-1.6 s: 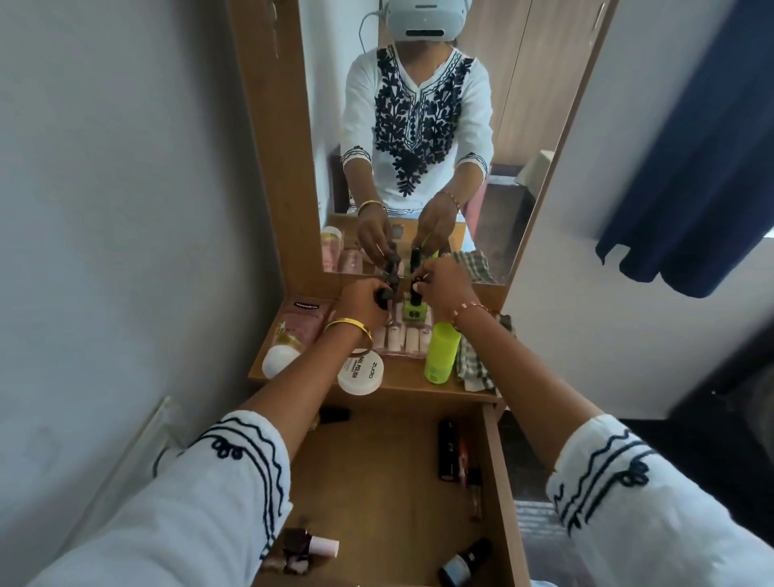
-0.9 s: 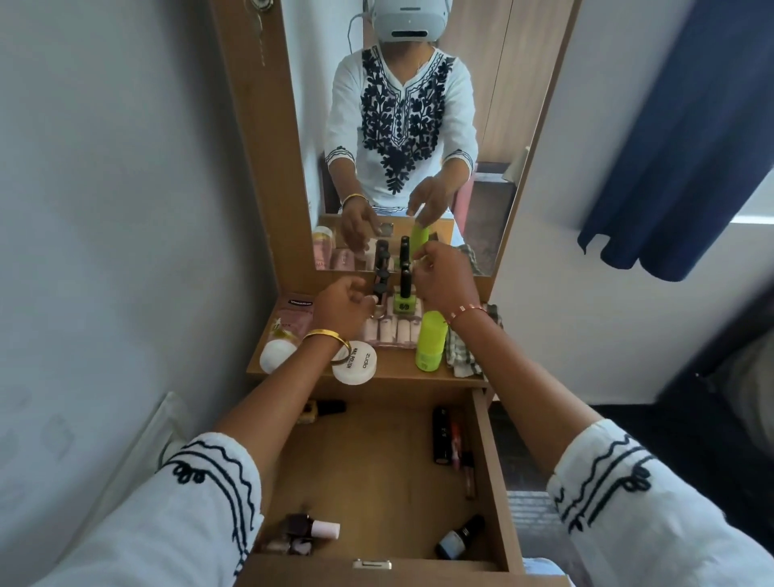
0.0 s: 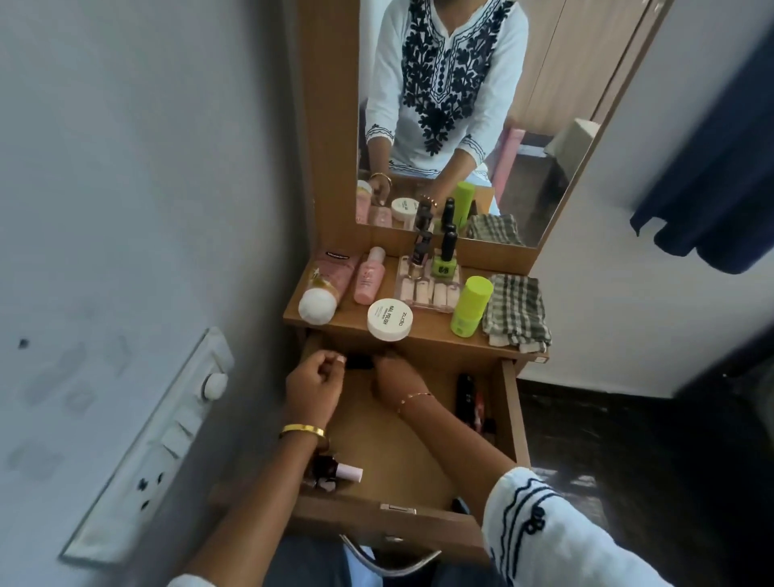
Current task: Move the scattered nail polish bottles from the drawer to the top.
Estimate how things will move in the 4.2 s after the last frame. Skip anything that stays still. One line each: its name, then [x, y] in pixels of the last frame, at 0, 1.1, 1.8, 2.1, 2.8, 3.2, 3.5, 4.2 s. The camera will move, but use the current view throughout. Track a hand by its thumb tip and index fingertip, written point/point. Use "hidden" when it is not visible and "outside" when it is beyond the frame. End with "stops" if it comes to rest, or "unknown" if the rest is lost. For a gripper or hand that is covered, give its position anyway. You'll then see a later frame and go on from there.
orange nail polish with black cap: [351, 362] [348, 384] [338, 388] [340, 377] [398, 255] [410, 262] [415, 263] [413, 274]
dark nail polish with pale pink cap: [334, 470] [334, 470] [339, 453] [371, 417] [436, 256] [444, 274] [443, 275] [445, 268]
left hand: [341, 356]/[343, 358] [350, 393]/[352, 388] [351, 392]/[351, 382] [358, 381]/[364, 375] [407, 262]/[408, 251] [417, 270]/[417, 258] [418, 275]/[415, 259] [389, 279]/[395, 266]
right hand: [378, 381]/[372, 364] [368, 375]/[366, 381] [351, 454]/[355, 442] [377, 411]/[379, 409] [447, 243]/[442, 232] [451, 259]/[443, 247] [448, 264]/[443, 247] [445, 274]/[445, 266]

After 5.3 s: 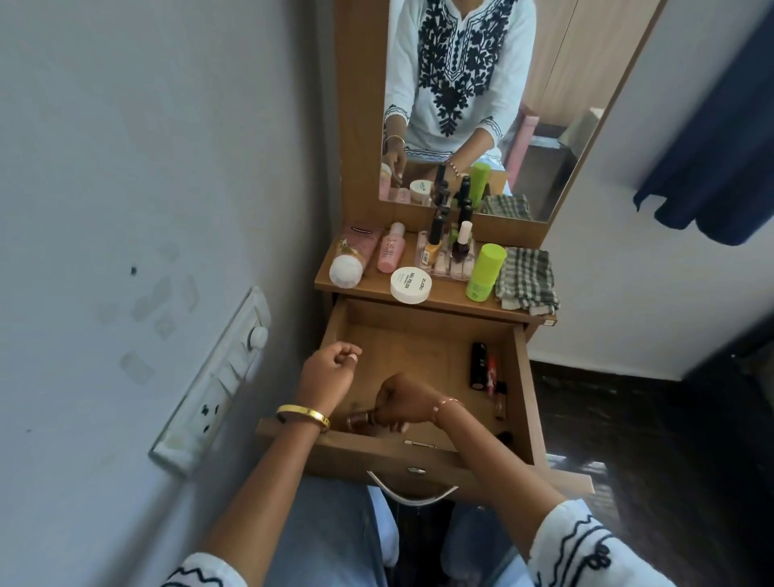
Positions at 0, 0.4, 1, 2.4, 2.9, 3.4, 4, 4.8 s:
pinkish nail polish with metallic cap: [364, 419] [396, 383] [404, 380] [392, 324] [397, 258] [400, 258] [410, 255] [403, 249]
dark bottle with white label: [503, 439] [503, 439] hidden [440, 331] [450, 270] [450, 279] stops
left hand: [352, 354]/[363, 351] [393, 376]/[402, 382] [399, 380]/[408, 377] [398, 327]/[386, 310] [404, 265]/[388, 239] [398, 261]/[396, 237] [401, 256]/[397, 223] [392, 281]/[401, 263]
right hand: [373, 419]/[378, 419] [403, 377]/[407, 375] [474, 445]/[472, 439] [446, 322]/[446, 319] [460, 247]/[450, 242] [457, 252]/[449, 244] [416, 244]/[408, 229] [415, 241]/[402, 234]

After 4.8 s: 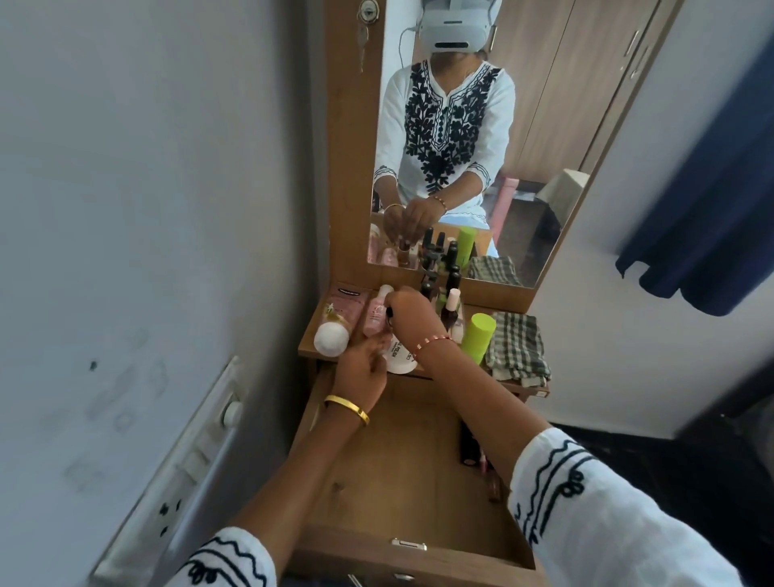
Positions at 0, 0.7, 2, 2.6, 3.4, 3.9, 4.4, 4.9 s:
black cosmetic tube: [468, 444] [468, 444] [424, 433] [404, 447] [397, 449] [405, 442] [402, 439] [388, 397]
pink lip balm with red cap: [483, 460] [483, 460] hidden hidden [446, 458] [443, 445] [445, 445] [428, 397]
left hand: [380, 352]/[388, 332] [377, 364]/[389, 346] [410, 439]/[413, 443] [405, 436]/[392, 433] [400, 448]/[390, 440] [395, 431]/[399, 438] [399, 434]/[407, 439] [382, 394]/[394, 391]
right hand: [403, 309]/[390, 301] [413, 319]/[409, 317] [429, 454]/[436, 433] [472, 444]/[466, 433] [450, 457]/[445, 433] [448, 437]/[442, 427] [450, 434]/[440, 423] [432, 387]/[432, 372]

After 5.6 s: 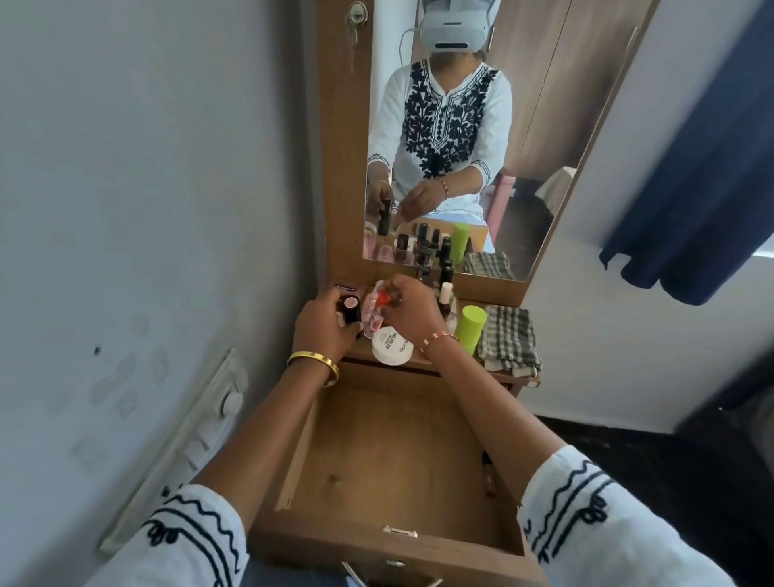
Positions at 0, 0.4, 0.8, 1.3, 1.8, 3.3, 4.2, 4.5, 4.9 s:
pink lip balm with red cap: [377, 311] [380, 303] [381, 290] [370, 315] [368, 328] [370, 320] stops
brown lip gloss with black cap: [490, 474] [490, 474] [490, 474] [490, 474] [490, 474] hidden [417, 427] [412, 402] [476, 288]
left hand: [364, 325]/[355, 295] [360, 329]/[356, 302] [360, 324]/[359, 296] [358, 324]/[354, 296] [356, 324]/[354, 295] [409, 437]/[421, 429] [417, 437]/[417, 429] [408, 409]/[410, 396] [415, 332]/[416, 314]
right hand: [388, 307]/[380, 293] [384, 294]/[384, 281] [377, 290]/[386, 277] [381, 307]/[375, 295] [372, 307]/[364, 293] [471, 453]/[473, 444] [432, 429]/[427, 420] [422, 410]/[419, 401] [491, 295]/[486, 293]

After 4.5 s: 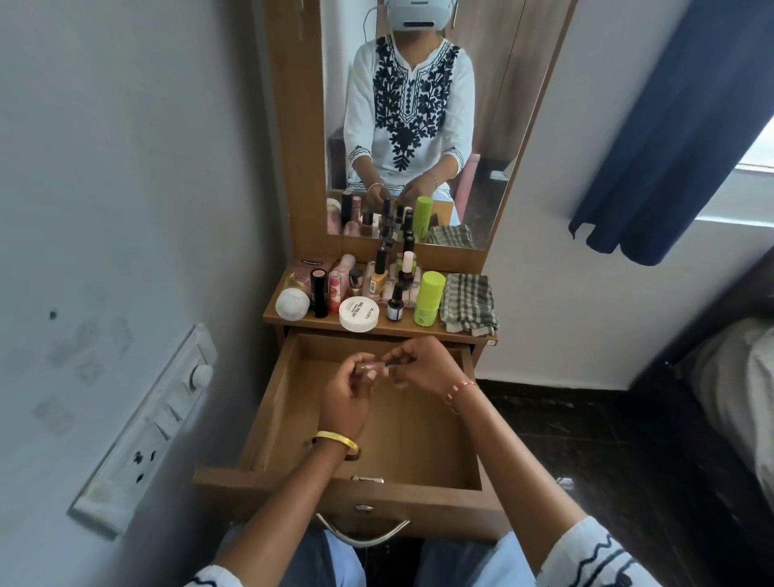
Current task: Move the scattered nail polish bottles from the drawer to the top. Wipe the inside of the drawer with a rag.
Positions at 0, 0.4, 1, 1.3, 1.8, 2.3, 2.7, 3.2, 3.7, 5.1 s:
brown lip gloss with black cap: [379, 364] [433, 250] [435, 266] [433, 268] hidden hidden hidden hidden hidden hidden
checkered rag: [468, 304] [468, 304] [468, 304] [468, 304] [465, 299] [463, 298] [477, 279] [477, 333] [407, 391] [399, 401]
left hand: [373, 369]/[375, 357] [376, 297]/[377, 280] [394, 291]/[401, 274] [392, 293]/[401, 277] [396, 292]/[405, 277] [393, 294]/[403, 276] [392, 305]/[400, 287] [396, 355]/[401, 337] [400, 388]/[398, 382] [301, 371]/[304, 353]
right hand: [387, 369]/[384, 362] [446, 258]/[441, 256] [435, 269]/[442, 268] [439, 273]/[437, 280] [474, 285]/[491, 284] [468, 283]/[480, 287] [490, 266]/[503, 267] [496, 319]/[500, 317] [418, 368]/[420, 362] [392, 418]/[388, 394]

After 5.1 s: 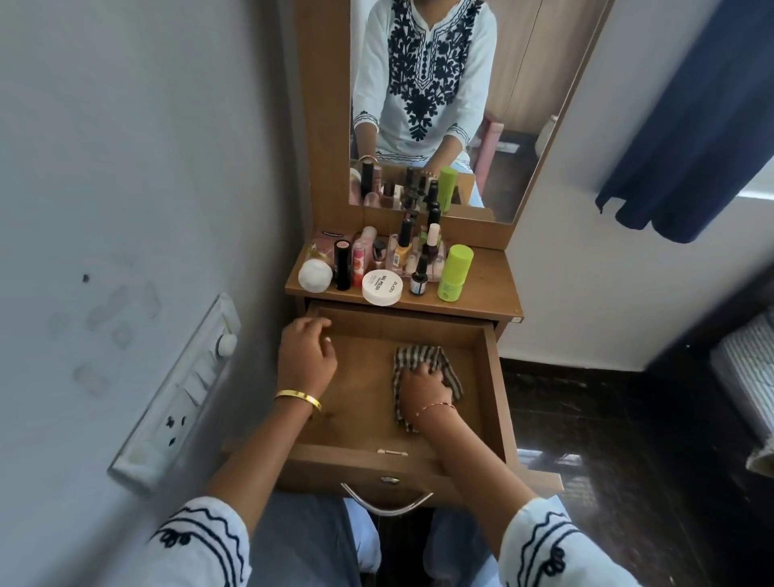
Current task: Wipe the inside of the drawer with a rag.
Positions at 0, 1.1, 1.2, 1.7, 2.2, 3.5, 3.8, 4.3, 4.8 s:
checkered rag: [422, 375] [330, 410] [319, 434] [337, 365] [326, 368] [340, 411] [348, 387] [451, 440] [365, 427]
left hand: [324, 343]/[327, 325] [299, 349]/[295, 331] [298, 350]/[295, 332] [297, 347]/[293, 328] [297, 347]/[290, 327] [300, 348]/[293, 329] [300, 348]/[293, 330] [302, 350]/[295, 336] [301, 346]/[300, 337]
right hand: [413, 392]/[408, 368] [332, 416]/[310, 390] [328, 441]/[301, 421] [334, 367]/[327, 331] [323, 392]/[318, 355] [324, 401]/[331, 363] [355, 374]/[340, 356] [447, 418]/[446, 390] [353, 419]/[357, 399]

